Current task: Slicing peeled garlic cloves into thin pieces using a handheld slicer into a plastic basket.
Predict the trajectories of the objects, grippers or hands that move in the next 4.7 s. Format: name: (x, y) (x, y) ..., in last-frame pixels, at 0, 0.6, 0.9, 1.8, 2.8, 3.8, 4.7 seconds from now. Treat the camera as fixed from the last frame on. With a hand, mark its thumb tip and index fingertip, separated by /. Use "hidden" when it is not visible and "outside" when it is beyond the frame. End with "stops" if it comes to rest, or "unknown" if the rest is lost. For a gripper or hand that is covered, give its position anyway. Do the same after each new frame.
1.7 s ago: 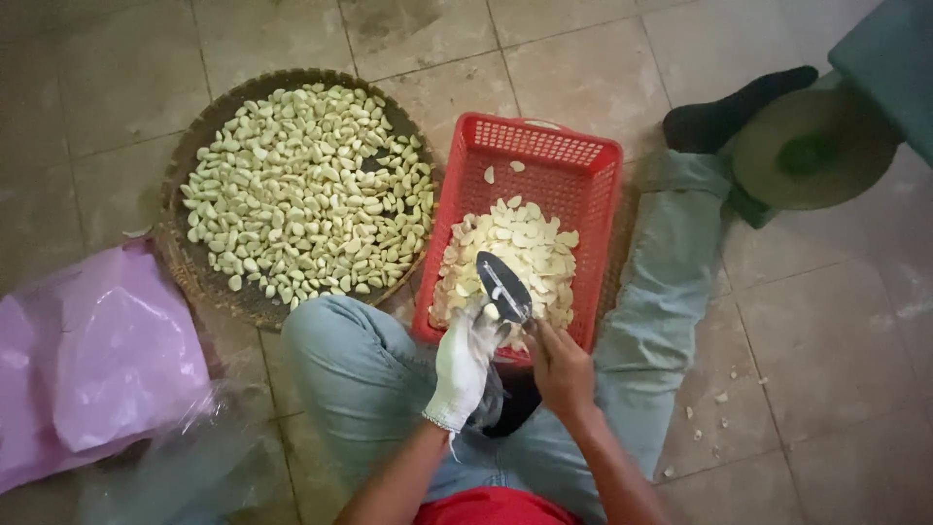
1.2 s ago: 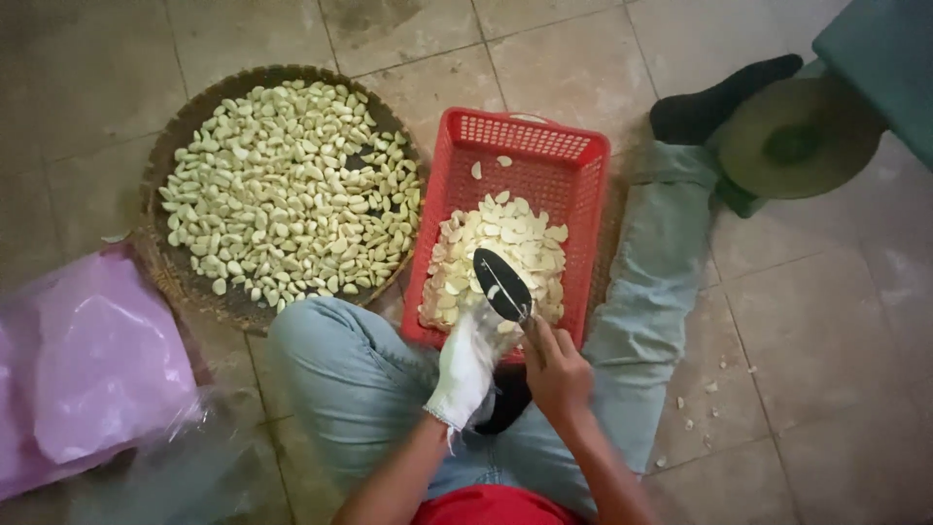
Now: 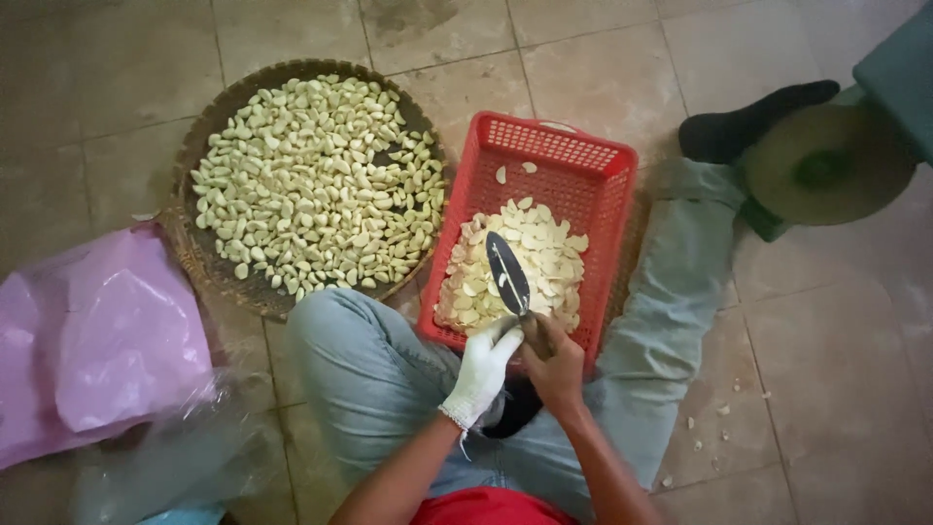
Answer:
handheld slicer with dark oval blade: (512, 283) (506, 305) (492, 313) (496, 309) (536, 278) (572, 271) (571, 276)
peeled garlic clove: hidden (490, 313) (478, 316) (487, 315) (502, 270) hidden hidden
left hand: (529, 331)/(532, 321) (455, 300)/(482, 288) (437, 300)/(458, 284) (462, 276)/(484, 273) (481, 288)/(496, 271) (435, 244)/(426, 241) (384, 211)/(376, 209)
right hand: (520, 347)/(533, 317) (525, 357)/(532, 333) (515, 355)/(523, 333) (515, 350)/(524, 329) (543, 321)/(557, 304) (581, 324)/(594, 303) (577, 331)/(591, 310)

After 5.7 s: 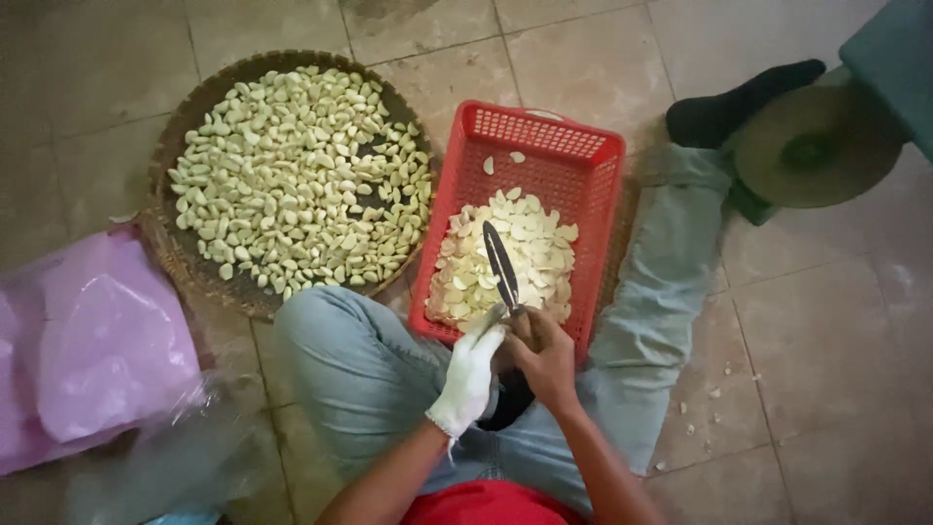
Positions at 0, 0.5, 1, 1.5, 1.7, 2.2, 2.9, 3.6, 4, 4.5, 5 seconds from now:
handheld slicer with dark oval blade: (503, 274) (487, 332) (493, 313) (497, 292) (501, 274) (504, 268) (489, 296) (508, 259) (522, 269) (537, 276) (540, 269)
peeled garlic clove: hidden (474, 339) (481, 316) (487, 297) (491, 282) (498, 278) (488, 315) (502, 274) hidden hidden hidden
left hand: (502, 332)/(511, 310) (434, 293)/(477, 283) (448, 282)/(475, 274) (456, 271)/(474, 265) (460, 275)/(479, 275) (469, 279)/(490, 271) (450, 260)/(491, 262) (457, 270)/(493, 261) (521, 297)/(512, 261) (481, 310)/(483, 294) (386, 207)/(385, 196)
right hand: (507, 342)/(522, 310) (512, 372)/(520, 346) (508, 355)/(521, 333) (510, 337)/(520, 317) (510, 316)/(523, 297) (513, 315)/(525, 296) (505, 340)/(518, 316) (516, 305)/(529, 287) (534, 312)/(548, 291) (554, 326)/(566, 304) (555, 323)/(562, 297)

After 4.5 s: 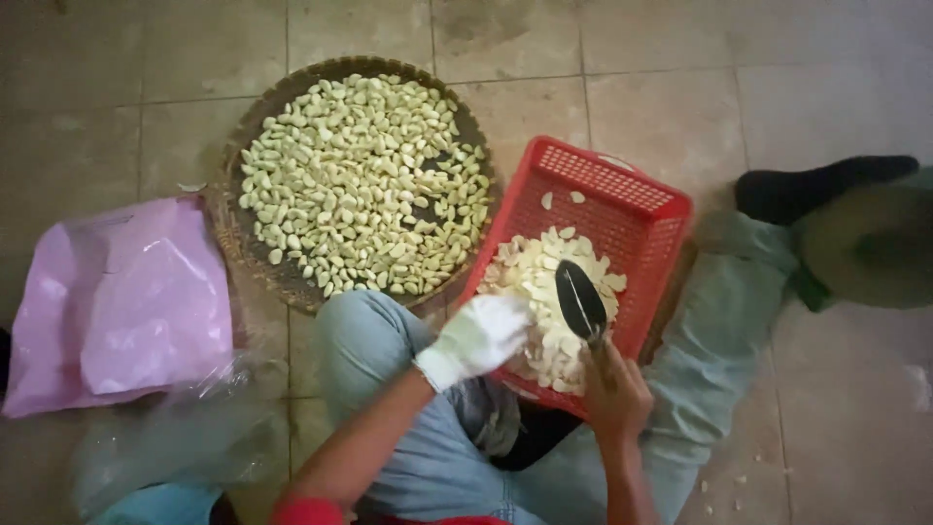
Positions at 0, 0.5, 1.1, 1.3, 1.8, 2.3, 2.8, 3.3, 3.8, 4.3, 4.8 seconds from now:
handheld slicer with dark oval blade: (583, 308) (585, 301) (585, 287) (587, 307) (553, 287) (574, 313) (547, 316) (518, 343) (535, 309) (525, 328) (537, 322)
peeled garlic clove: hidden hidden hidden hidden (517, 348) (535, 369) (523, 353) (511, 339) (521, 329) (521, 337) (529, 328)
left hand: (523, 332)/(528, 317) (443, 212)/(443, 201) (446, 198)/(445, 195) (442, 209)/(444, 191) (506, 352)/(520, 334) (521, 380)/(540, 357) (512, 352)/(525, 330) (478, 324)/(510, 315) (499, 314)/(521, 310) (495, 302)/(520, 298) (496, 301)/(524, 299)
right hand: (592, 361)/(608, 341) (592, 358)/(603, 333) (590, 343)/(608, 317) (594, 363)/(606, 338) (541, 356)/(553, 340) (536, 379)/(553, 355) (540, 384)/(540, 363) (534, 393)/(548, 368) (538, 363)/(552, 344) (536, 376)/(550, 355) (545, 375)/(557, 357)

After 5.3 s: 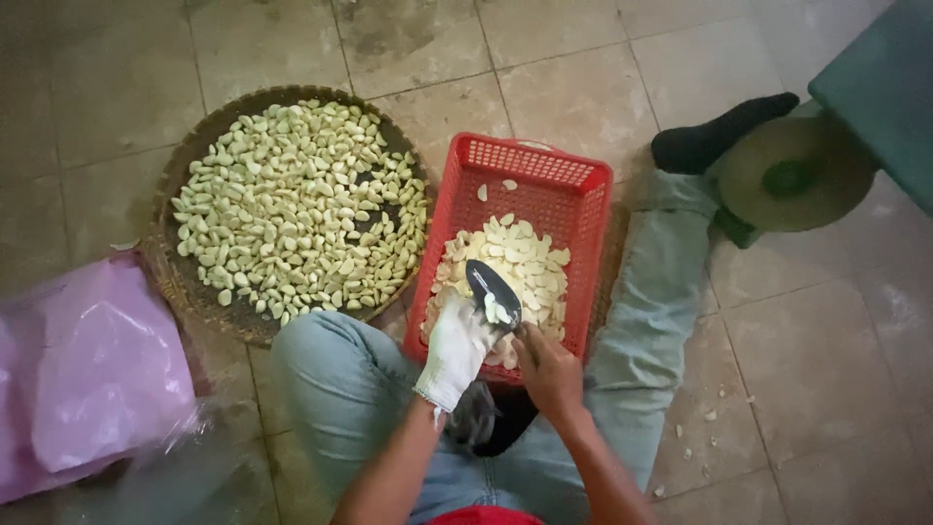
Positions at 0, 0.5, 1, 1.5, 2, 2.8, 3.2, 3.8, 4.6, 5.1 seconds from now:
handheld slicer with dark oval blade: (497, 299) (521, 288) (538, 282) (537, 277) (511, 281) (513, 292) (480, 344) (477, 327) (476, 341) (478, 322)
left hand: (475, 281)/(483, 293) (519, 319)/(513, 291) (424, 276)/(429, 263) (381, 190)/(381, 188) (480, 349)/(489, 328) (482, 357)/(495, 340) (434, 312)/(465, 304) (435, 308)/(462, 297) (436, 302)/(471, 291) (447, 310)/(466, 300)
right hand: (511, 344)/(522, 323) (533, 333)/(547, 313) (553, 331)/(567, 309) (551, 328)/(564, 307) (514, 345)/(515, 328) (502, 360)/(511, 340) (511, 385)/(516, 360) (499, 370)/(508, 346) (501, 384)/(507, 360) (499, 364)/(508, 342)

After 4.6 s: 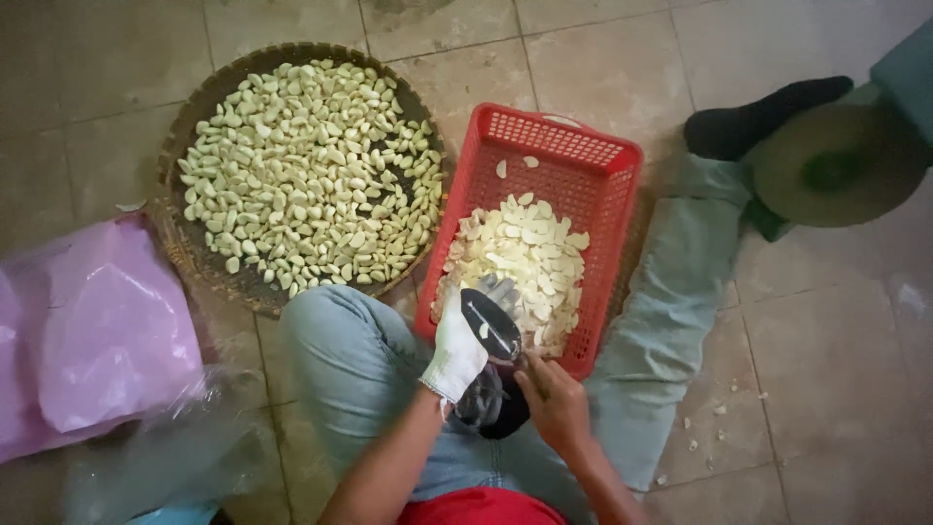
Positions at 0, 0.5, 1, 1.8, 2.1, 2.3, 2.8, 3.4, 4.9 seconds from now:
handheld slicer with dark oval blade: (496, 330) (498, 310) (493, 312) (499, 297) (510, 270) (498, 296) (525, 268) (565, 263) (583, 285)
peeled garlic clove: (484, 331) (485, 314) (483, 316) (497, 306) (501, 280) (491, 303) (511, 282) hidden hidden
left hand: (455, 288)/(492, 277) (467, 296)/(487, 286) (461, 275)/(491, 267) (461, 259)/(493, 259) (463, 277)/(485, 283) (460, 258)/(491, 252) (487, 284)/(506, 284) (524, 318)/(530, 297) (458, 270)/(458, 251)
right hand: (521, 375)/(528, 351) (519, 354)/(529, 332) (509, 356)/(523, 333) (516, 341)/(528, 319) (520, 319)/(534, 299) (514, 342)/(527, 320) (537, 313)/(551, 294) (577, 315)/(589, 292) (603, 339)/(607, 314)

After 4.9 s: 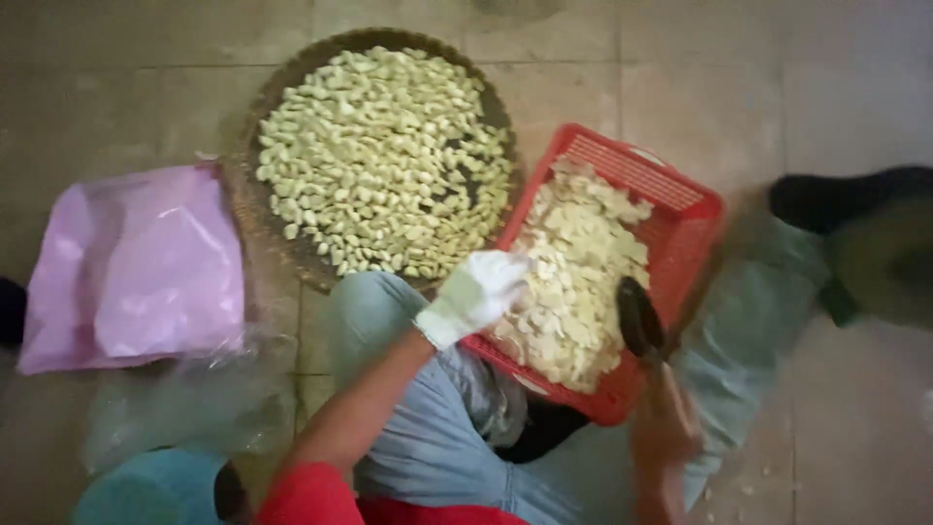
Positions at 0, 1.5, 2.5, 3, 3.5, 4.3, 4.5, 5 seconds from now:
handheld slicer with dark oval blade: (640, 322) (591, 300) (544, 316) (565, 296) (562, 305) (561, 316) (559, 317) (573, 302)
peeled garlic clove: hidden (559, 361) (532, 318) (550, 308) (554, 313) (549, 312) stops
left hand: (521, 280)/(527, 262) (559, 369)/(560, 342) (502, 289)/(527, 281) (516, 288)/(550, 285) (524, 276)/(552, 286) (531, 269)/(557, 270) (537, 269)/(556, 271) (545, 289)/(542, 304)
right hand: (648, 383)/(660, 359) (560, 368)/(576, 349) (552, 363)/(569, 344) (567, 350)/(582, 332) (565, 355)/(581, 338) (570, 365)/(581, 354) (566, 364)/(582, 348) (579, 349)/(598, 335)

